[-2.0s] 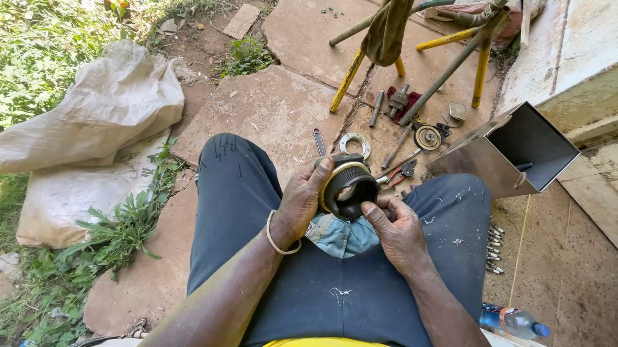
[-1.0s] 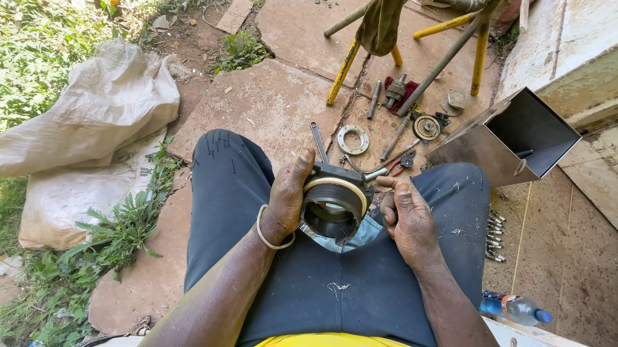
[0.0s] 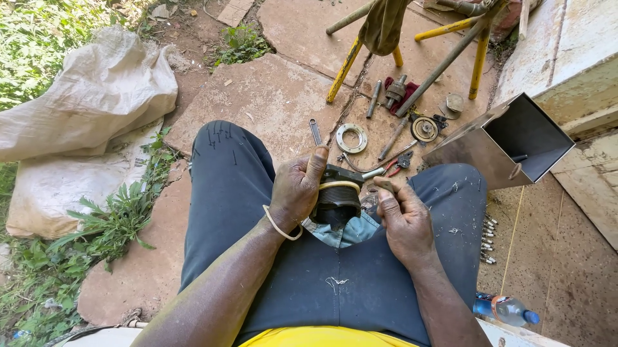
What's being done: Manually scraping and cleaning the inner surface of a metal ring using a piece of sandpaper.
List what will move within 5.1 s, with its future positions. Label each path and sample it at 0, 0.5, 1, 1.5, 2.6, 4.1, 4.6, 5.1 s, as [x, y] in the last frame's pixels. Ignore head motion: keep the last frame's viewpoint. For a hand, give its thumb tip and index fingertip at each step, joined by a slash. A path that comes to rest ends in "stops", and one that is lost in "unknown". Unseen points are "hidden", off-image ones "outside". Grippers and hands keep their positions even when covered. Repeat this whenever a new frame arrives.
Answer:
black threaded flange fitting with tan gasket: [336, 197] [333, 208] [337, 213] [337, 216] [328, 232] [330, 240] [327, 241] [328, 254]
flat metal scraper blade: [384, 189] [356, 203] [361, 205] [363, 207] [367, 223] [361, 240] [357, 239] [354, 247]
left hand: [322, 151]/[330, 181] [326, 157]/[327, 187] [328, 160]/[329, 194] [332, 163]/[332, 197] [340, 174]/[337, 206] [358, 195]/[332, 219] [356, 196]/[328, 221] [364, 206]/[330, 224]
right hand: [386, 194]/[375, 185] [361, 210]/[360, 204] [369, 206]/[364, 210] [374, 203]/[368, 216] [374, 214]/[375, 224] [364, 253]/[365, 247] [363, 248]/[365, 246] [362, 247]/[370, 254]

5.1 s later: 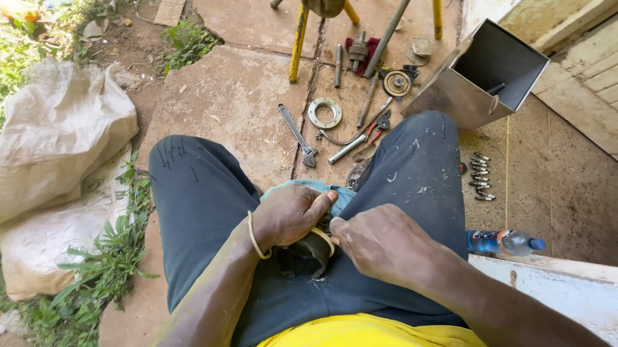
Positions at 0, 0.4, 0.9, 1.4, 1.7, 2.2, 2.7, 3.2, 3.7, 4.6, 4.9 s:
black threaded flange fitting with tan gasket: [307, 251] [315, 236] [316, 243] [316, 242] [312, 242] [316, 245] [321, 250] [311, 240] [313, 239] [314, 247] [313, 250]
flat metal scraper blade: [332, 237] [347, 226] [346, 238] [347, 237] [343, 245] [349, 244] [344, 211] [357, 234] [356, 237] [352, 242] [349, 250]
left hand: [332, 194]/[305, 219] [308, 187]/[309, 209] [318, 191]/[322, 216] [321, 189]/[300, 218] [323, 192]/[301, 215] [328, 192]/[302, 218] [334, 186]/[337, 209] [314, 168]/[320, 209] [316, 168]/[320, 211] [329, 178]/[317, 216] [339, 184]/[322, 229]
right hand: [339, 236]/[350, 240] [347, 226]/[356, 233] [354, 242]/[359, 247] [353, 241]/[368, 247] [354, 249]/[361, 250] [354, 246]/[368, 253] [349, 220]/[369, 220] [367, 249]/[360, 221] [367, 246]/[367, 234] [361, 247]/[360, 238] [355, 242]/[351, 241]

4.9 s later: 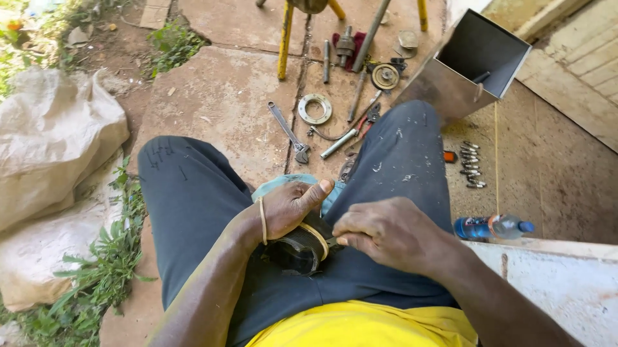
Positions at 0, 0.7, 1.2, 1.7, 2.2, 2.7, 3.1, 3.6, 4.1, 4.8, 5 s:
black threaded flange fitting with tan gasket: [300, 244] [299, 242] [306, 243] [300, 248] [296, 237] [292, 232] [292, 232] [291, 235] [289, 261] [292, 238] [297, 236]
flat metal scraper blade: [335, 241] [341, 240] [339, 238] [336, 239] [334, 239] [338, 234] [329, 231] [323, 237] [303, 239] [335, 228] [337, 230]
left hand: [322, 176]/[310, 223] [302, 183]/[310, 212] [311, 178]/[312, 218] [319, 188]/[304, 223] [280, 188]/[288, 207] [262, 178]/[283, 196] [264, 178]/[284, 197] [265, 180]/[290, 197] [284, 203]/[287, 231] [269, 190]/[290, 194] [261, 180]/[299, 191]
right hand: [341, 232]/[337, 232] [349, 240]/[351, 245] [352, 234]/[354, 243] [338, 264]/[333, 256] [343, 250]/[341, 243] [345, 247]/[348, 228] [343, 245]/[341, 228] [335, 256]/[335, 237] [315, 248]/[317, 238] [345, 250]/[343, 223] [348, 249]/[345, 223]

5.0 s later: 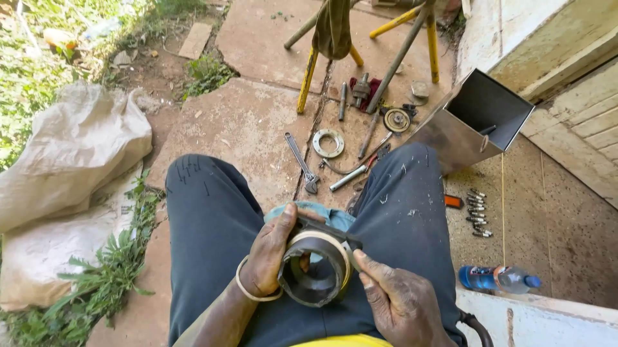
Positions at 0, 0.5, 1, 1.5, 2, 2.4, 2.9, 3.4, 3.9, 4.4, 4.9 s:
black threaded flange fitting with tan gasket: [317, 263] [322, 291] [337, 289] [329, 301] [323, 290] [317, 259] [312, 255] [309, 249] [313, 261] [310, 252] [301, 242]
flat metal scraper blade: [355, 261] [329, 260] [364, 270] [348, 275] [367, 251] [364, 261] [364, 261] [357, 259] [360, 247] [361, 256] [352, 258]
left hand: [290, 205]/[322, 220] [314, 213]/[351, 244] [325, 237]/[336, 256] [322, 232]/[360, 243] [307, 212]/[342, 239] [277, 190]/[304, 225] [268, 190]/[294, 220] [257, 191]/[291, 218] [273, 191]/[294, 220] [267, 190]/[288, 220] [252, 190]/[277, 216]
right hand: [364, 282]/[364, 255] [355, 280]/[334, 260] [389, 294]/[368, 262] [379, 294]/[348, 261] [384, 274]/[361, 246] [381, 280]/[372, 263] [381, 284]/[379, 259] [368, 285]/[370, 264] [372, 264]/[374, 245] [374, 277]/[373, 261] [363, 277]/[369, 262]

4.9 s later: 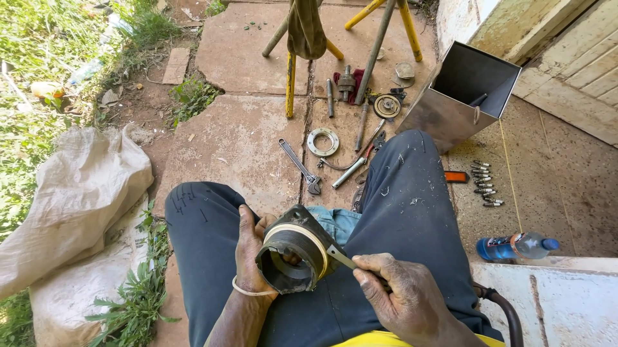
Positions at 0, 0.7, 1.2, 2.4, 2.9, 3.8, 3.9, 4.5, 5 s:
black threaded flange fitting with tan gasket: [295, 252] [299, 255] [308, 265] [308, 273] [308, 291] [313, 291] [314, 297] [319, 298] [317, 306]
flat metal scraper blade: [344, 259] [343, 253] [352, 247] [349, 259] [346, 282] [350, 281] [351, 291] [348, 288] [346, 287]
left hand: [235, 211]/[265, 232] [237, 209]/[266, 236] [252, 209]/[272, 235] [276, 213]/[286, 236] [292, 223]/[291, 253] [317, 237]/[303, 252] [324, 247]/[302, 258] [324, 261]/[314, 272] [326, 302]/[326, 279]
right hand: [357, 276]/[361, 261] [356, 272]/[358, 255] [368, 260]/[367, 242] [364, 268]/[361, 253] [367, 277]/[358, 269] [365, 279]/[357, 272] [370, 280]/[359, 274] [368, 281]/[359, 275] [365, 292]/[363, 285]

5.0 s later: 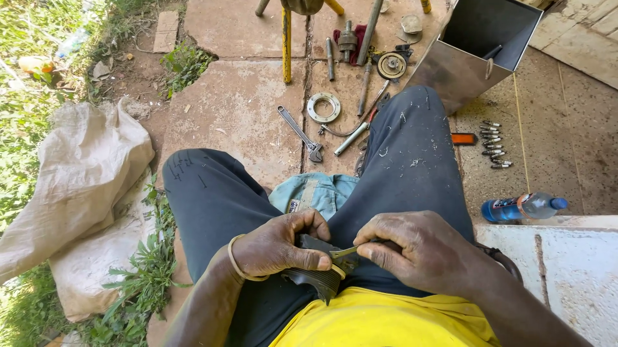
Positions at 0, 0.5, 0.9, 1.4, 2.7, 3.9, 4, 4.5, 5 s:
black threaded flange fitting with tan gasket: [317, 271] [316, 270] [317, 270] [328, 260] [328, 257] [291, 245] [287, 244] [291, 240] [297, 244]
flat metal scraper blade: [346, 252] [346, 265] [346, 259] [351, 249] hidden [343, 218] [341, 228] [328, 208] [331, 213]
left hand: [325, 267]/[326, 244] [324, 265]/[328, 242] [328, 241]/[330, 248] [336, 284]/[332, 234] [313, 261]/[320, 242] [272, 261]/[260, 243] [271, 257]/[258, 241] [298, 275]/[276, 236] [305, 279]/[277, 252]
right hand: [365, 256]/[363, 249] [366, 269]/[357, 260] [351, 248]/[351, 256] [364, 243]/[358, 239] [354, 261]/[351, 253] [348, 227]/[337, 206] [329, 238]/[322, 210] [310, 234]/[307, 218] [314, 238]/[312, 220]

